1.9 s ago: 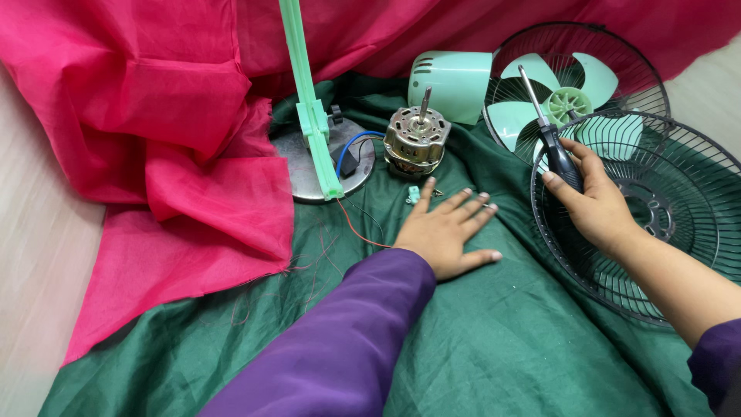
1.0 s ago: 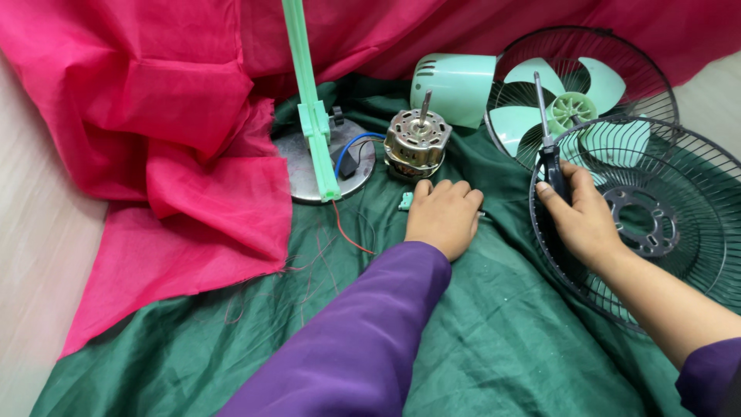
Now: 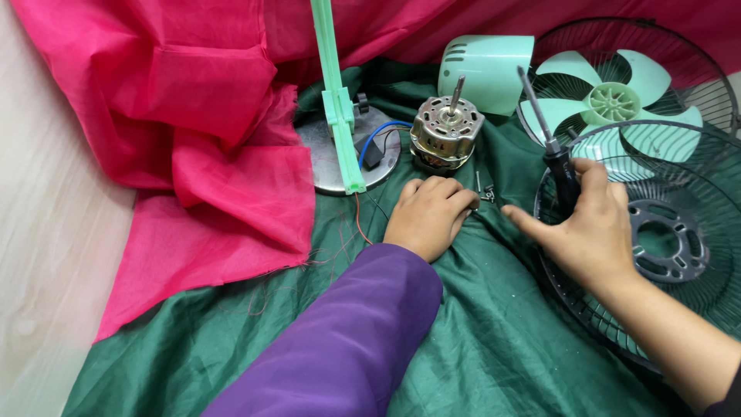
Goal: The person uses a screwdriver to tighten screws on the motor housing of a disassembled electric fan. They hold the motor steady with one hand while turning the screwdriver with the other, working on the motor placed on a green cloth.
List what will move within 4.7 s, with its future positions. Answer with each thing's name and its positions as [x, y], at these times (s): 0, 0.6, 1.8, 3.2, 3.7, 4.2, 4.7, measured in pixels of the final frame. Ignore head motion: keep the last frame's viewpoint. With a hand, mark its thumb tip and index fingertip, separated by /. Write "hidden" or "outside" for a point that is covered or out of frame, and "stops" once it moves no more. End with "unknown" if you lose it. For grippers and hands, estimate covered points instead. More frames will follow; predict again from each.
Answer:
black-handled screwdriver: [557, 158] [567, 126] [521, 162] [586, 191] stops
black wire fan grille with ring hub: [658, 241] [672, 180] [622, 105] stops
left hand: [465, 213]/[471, 205] [461, 217]/[467, 207] [457, 216]/[462, 205] [442, 189]/[428, 163] [474, 154]/[462, 135] [470, 148]/[468, 141] [467, 156]/[470, 151]
right hand: [514, 216]/[578, 165] [567, 189]/[582, 146] [535, 202]/[521, 168] [506, 216]/[508, 195] [507, 215]/[509, 195] [506, 213]/[509, 195] [506, 212]/[501, 184]

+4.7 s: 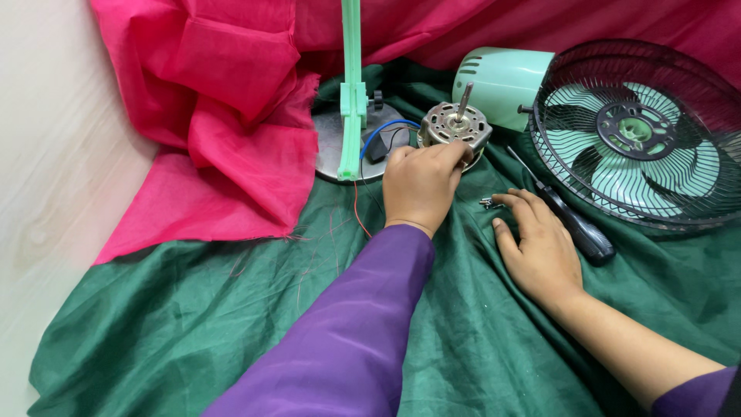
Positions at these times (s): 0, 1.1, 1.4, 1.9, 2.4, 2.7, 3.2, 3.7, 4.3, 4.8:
black-handled screwdriver: [558, 206] [558, 206] [558, 206] hidden hidden hidden hidden [556, 174] [580, 65] [542, 70]
left hand: [462, 161]/[464, 157] [450, 184]/[449, 189] [449, 184]/[448, 189] [463, 183]/[459, 190] [445, 183]/[443, 192] [449, 184]/[447, 189] [443, 175]/[442, 179] [434, 170]/[433, 176] [444, 176]/[447, 184] [442, 175]/[445, 182]
right hand: [498, 223]/[498, 196] [495, 213]/[494, 201] [498, 214]/[498, 205] [473, 185]/[472, 163] [525, 200]/[517, 183] [553, 228]/[526, 182] [557, 229]/[535, 183] [550, 186]/[543, 160] [610, 38]/outside [568, 53]/outside

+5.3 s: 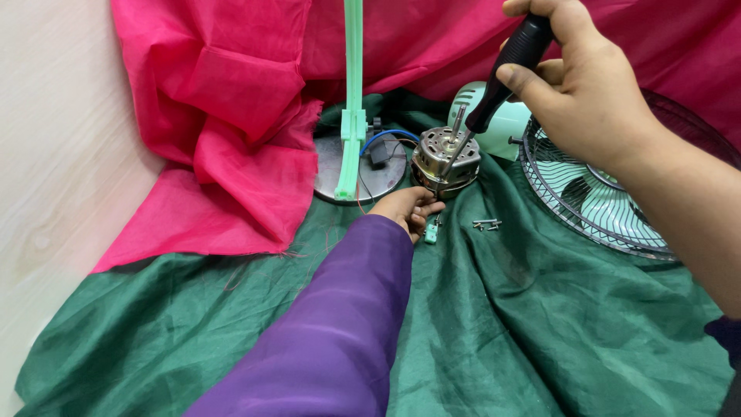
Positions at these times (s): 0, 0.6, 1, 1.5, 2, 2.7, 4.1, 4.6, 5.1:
black-handled screwdriver: [492, 98] [476, 102] [481, 102] [476, 111] [485, 112] [467, 105] [472, 112] [478, 110] [474, 119]
left hand: [428, 196]/[431, 197] [429, 197]/[433, 198] [429, 198]/[434, 198] [435, 202]/[438, 205] [432, 197]/[435, 203] [429, 203]/[418, 200] stops
right hand: [502, 73]/[513, 7] [468, 76]/[481, 9] [499, 57]/outside [488, 55]/[505, 27] [505, 57]/[525, 29] [470, 63]/[473, 17] [494, 45]/[505, 22] [498, 56]/[519, 21] [479, 60]/[483, 49]

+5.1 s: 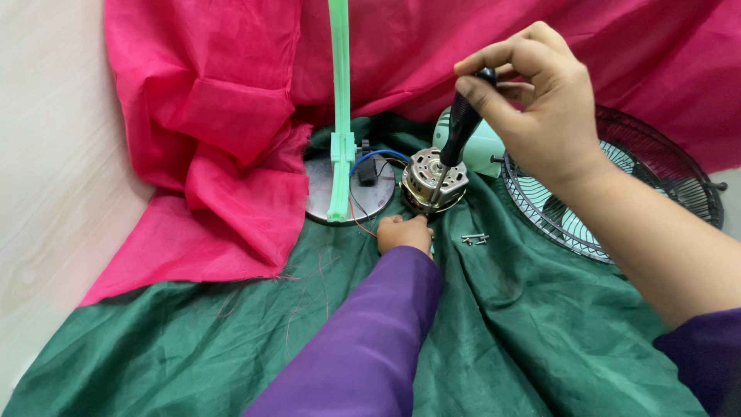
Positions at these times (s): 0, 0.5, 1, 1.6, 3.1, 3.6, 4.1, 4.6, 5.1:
right hand: [459, 83]/[464, 73] [456, 91]/[453, 56] [473, 81]/[480, 58] [459, 89]/[483, 63] [462, 90]/[490, 79] [459, 81]/[472, 65] [453, 87]/[469, 66] [445, 93]/[465, 64] [477, 71]/[481, 54]

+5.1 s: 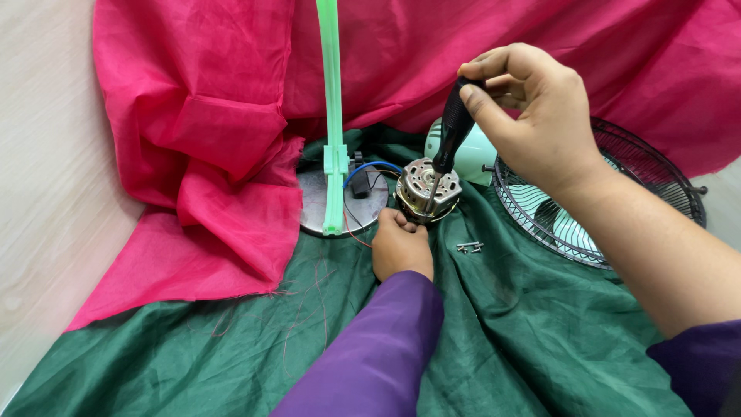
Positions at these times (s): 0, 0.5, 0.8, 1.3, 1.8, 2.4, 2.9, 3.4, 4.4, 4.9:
left hand: [420, 229]/[406, 230] [422, 226]/[403, 217] [427, 226]/[400, 213] [412, 224]/[397, 208] [410, 220]/[408, 198] [410, 225]/[403, 207] [410, 220]/[404, 203] [416, 226]/[402, 205] [416, 227]/[381, 198] [412, 223]/[381, 199]
right hand: [466, 90]/[469, 74] [464, 82]/[465, 67] [465, 83]/[467, 69] [473, 81]/[477, 67] [462, 85]/[469, 73] [457, 77]/[466, 64] [465, 82]/[472, 68] [463, 82]/[472, 68] [459, 85]/[470, 68] [465, 86]/[479, 72]

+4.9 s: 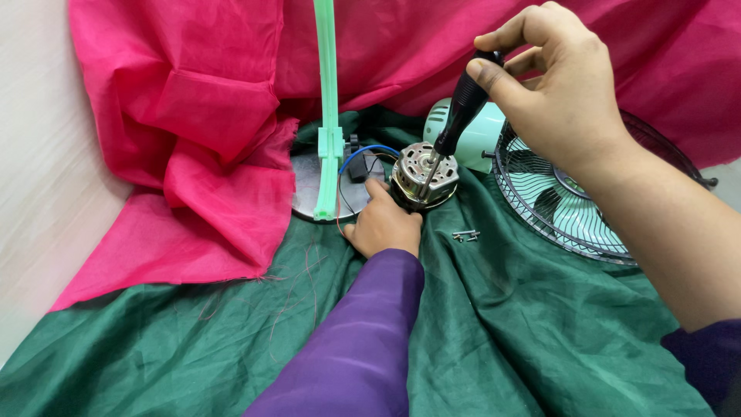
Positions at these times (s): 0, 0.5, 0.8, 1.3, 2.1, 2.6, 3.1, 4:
black-handled screwdriver: [454, 127] [443, 130] [444, 129] [449, 124] [448, 125] [439, 124] [444, 130] [446, 126]
left hand: [414, 216]/[382, 190] [403, 212]/[378, 182] [403, 210]/[380, 186] [409, 207]/[375, 194] [407, 211]/[379, 194] [402, 199]/[383, 192] [414, 214]/[384, 192] [410, 211]/[383, 186]
right hand: [477, 68]/[492, 53] [453, 81]/[469, 54] [453, 72]/[468, 49] [462, 66]/[478, 47] [463, 62]/[481, 47] [461, 62]/[454, 39] [450, 75]/[473, 53] [462, 69]/[481, 49]

